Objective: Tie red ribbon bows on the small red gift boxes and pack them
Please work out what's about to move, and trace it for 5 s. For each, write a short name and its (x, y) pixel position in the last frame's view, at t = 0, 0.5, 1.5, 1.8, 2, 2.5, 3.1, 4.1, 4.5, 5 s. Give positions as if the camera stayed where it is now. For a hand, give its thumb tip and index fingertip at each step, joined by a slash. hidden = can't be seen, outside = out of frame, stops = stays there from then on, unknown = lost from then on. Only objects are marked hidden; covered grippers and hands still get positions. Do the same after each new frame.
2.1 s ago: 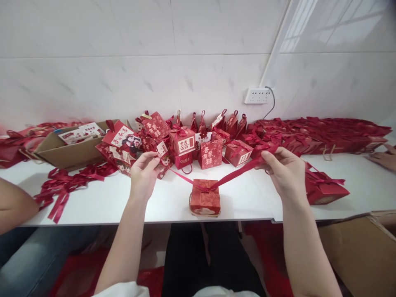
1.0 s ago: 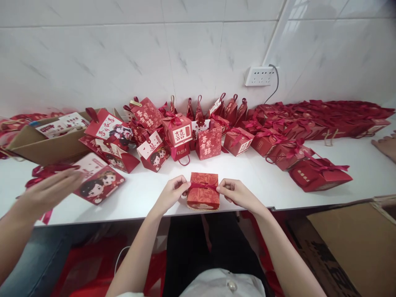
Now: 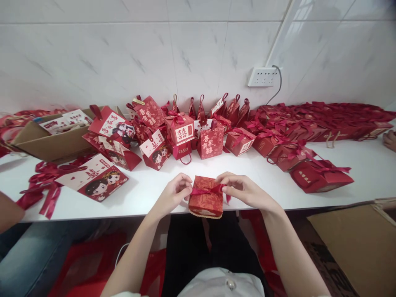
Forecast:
red satin ribbon: (207, 191) (203, 190) (208, 184) (206, 183) (205, 184) (206, 182) stops
left hand: (194, 188)/(191, 187) (191, 195)/(197, 194) (206, 180)/(213, 187) (205, 174)/(209, 176) (207, 174)/(205, 174) (204, 190)/(207, 187) (204, 184)/(205, 187) (203, 183)/(201, 187) (204, 182)/(203, 185) (205, 180)/(204, 185)
right hand: (220, 188)/(220, 193) (211, 184)/(206, 185) (209, 185)/(206, 185) (208, 186)/(205, 187) (208, 186)/(205, 188) (208, 184)/(205, 185) (209, 184)/(206, 184) (210, 184)/(210, 182) stops

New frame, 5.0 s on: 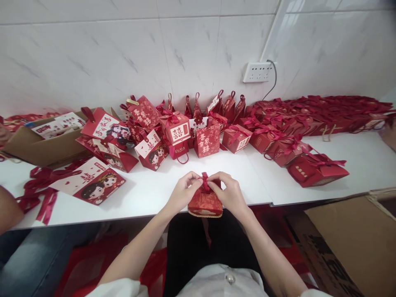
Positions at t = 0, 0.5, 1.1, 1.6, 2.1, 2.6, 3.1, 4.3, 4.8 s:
small red patterned gift box: (205, 200) (204, 199) (197, 194) stops
red satin ribbon: (205, 181) (205, 182) (197, 179) (198, 183) stops
left hand: (202, 180)/(200, 184) (202, 181)/(200, 185) (193, 178)/(191, 183) (185, 186)/(186, 188) (188, 185)/(188, 193) (186, 186)/(183, 196) (186, 187)/(182, 197) stops
right hand: (209, 182)/(206, 184) (211, 190)/(209, 190) (201, 183)/(199, 187) (207, 185)/(204, 188) (209, 186)/(204, 189) (214, 189)/(215, 187) (203, 187)/(210, 199) (210, 184)/(213, 192) (200, 169)/(202, 172)

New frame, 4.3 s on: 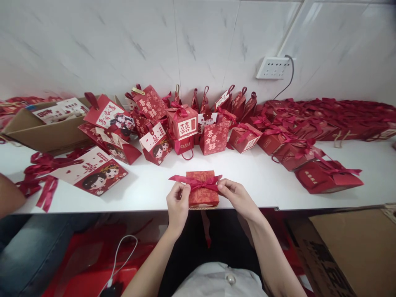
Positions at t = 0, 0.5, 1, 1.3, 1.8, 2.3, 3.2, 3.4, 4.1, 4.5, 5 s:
left hand: (187, 185)/(184, 197) (189, 184)/(186, 196) (188, 189)/(186, 197) (191, 192)/(203, 186) (193, 192)/(207, 185) (193, 191)/(205, 180) (194, 187)/(185, 198) (193, 186)/(185, 197) (192, 186)/(186, 198) (190, 185)/(184, 196) (188, 186)/(185, 197)
right hand: (217, 183)/(219, 192) (208, 167)/(209, 171) (189, 175)/(191, 177) (211, 162)/(210, 167) (217, 167)/(224, 177) (219, 175)/(224, 185) (213, 187)/(212, 191) (215, 185)/(213, 188) (214, 182)/(217, 182) (217, 181)/(222, 180) (220, 181)/(228, 186)

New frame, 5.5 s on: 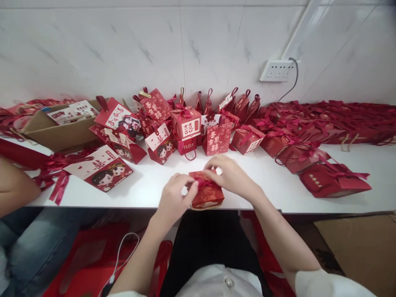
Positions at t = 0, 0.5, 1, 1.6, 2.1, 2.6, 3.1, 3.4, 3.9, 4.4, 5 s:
red satin ribbon: (204, 181) (206, 185) (210, 187) (209, 184) (210, 187) (205, 184) (202, 184) (202, 184) (204, 182) (203, 181) (207, 182)
left hand: (191, 184)/(191, 189) (202, 185)/(206, 185) (203, 186)/(207, 185) (207, 187)/(212, 177) (208, 187)/(207, 178) (194, 181)/(192, 173) (189, 187)/(184, 200) (187, 188)/(183, 200) (196, 191)/(189, 192) (185, 164)/(184, 160) (201, 185)/(208, 181)
right hand: (207, 171)/(209, 176) (198, 177)/(199, 182) (207, 167)/(208, 169) (202, 165)/(206, 168) (227, 176)/(232, 188) (218, 182)/(224, 193) (217, 180)/(221, 189) (217, 180)/(221, 188) (226, 172)/(223, 180) (239, 198)/(238, 213) (228, 176)/(230, 185)

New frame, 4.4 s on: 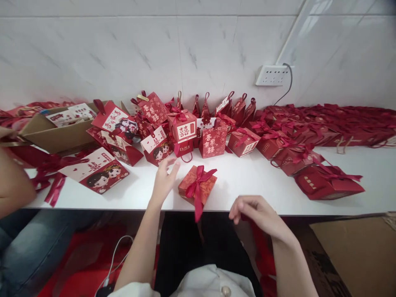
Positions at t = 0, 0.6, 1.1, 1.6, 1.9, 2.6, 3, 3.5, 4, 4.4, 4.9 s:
small red patterned gift box: (197, 186) (203, 188) (208, 186) (208, 186) (210, 186) (209, 186) (208, 187) (210, 186) (206, 186) (206, 186) (205, 191)
red satin ribbon: (198, 182) (203, 183) (208, 184) (209, 185) (209, 183) (210, 185) (210, 185) (211, 183) (207, 182) (206, 183) (205, 188)
left hand: (181, 165)/(180, 161) (195, 186)/(203, 182) (205, 183)/(210, 182) (207, 184)/(210, 183) (208, 184)/(210, 182) (210, 185)/(210, 183) (210, 186)/(209, 183) (210, 187)/(212, 182) (196, 184)/(191, 174) (190, 184)/(189, 195) (192, 185)/(189, 195)
right hand: (232, 199)/(232, 214) (222, 177)/(224, 186) (229, 194)/(226, 206) (230, 198)/(232, 216) (208, 205)/(209, 217) (233, 187)/(229, 200) (235, 194)/(233, 208) (229, 197)/(232, 208) (237, 169)/(234, 179) (214, 169)/(219, 178) (219, 181)/(223, 192)

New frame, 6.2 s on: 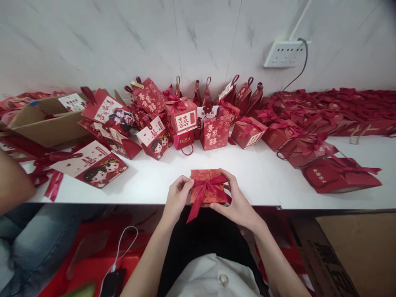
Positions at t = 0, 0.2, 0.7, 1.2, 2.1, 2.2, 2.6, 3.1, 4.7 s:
small red patterned gift box: (207, 187) (207, 190) (212, 200) (241, 212) (350, 255) (353, 253) (341, 253) (338, 247) hidden
red satin ribbon: (205, 183) (205, 186) (214, 200) (242, 210) (354, 258) (357, 257) (341, 252) (347, 254) hidden
left hand: (193, 180)/(189, 189) (190, 182)/(188, 191) (210, 214)/(209, 217) (214, 191)/(211, 197) (341, 268)/(354, 278) (349, 272)/(367, 287) (304, 220)/(297, 225) (332, 270)/(359, 288) outside
right hand: (210, 204)/(219, 170) (209, 207)/(223, 170) (213, 220)/(242, 182) (236, 236)/(285, 205) (320, 272)/outside (322, 271)/outside (316, 276)/outside (312, 273)/outside unknown

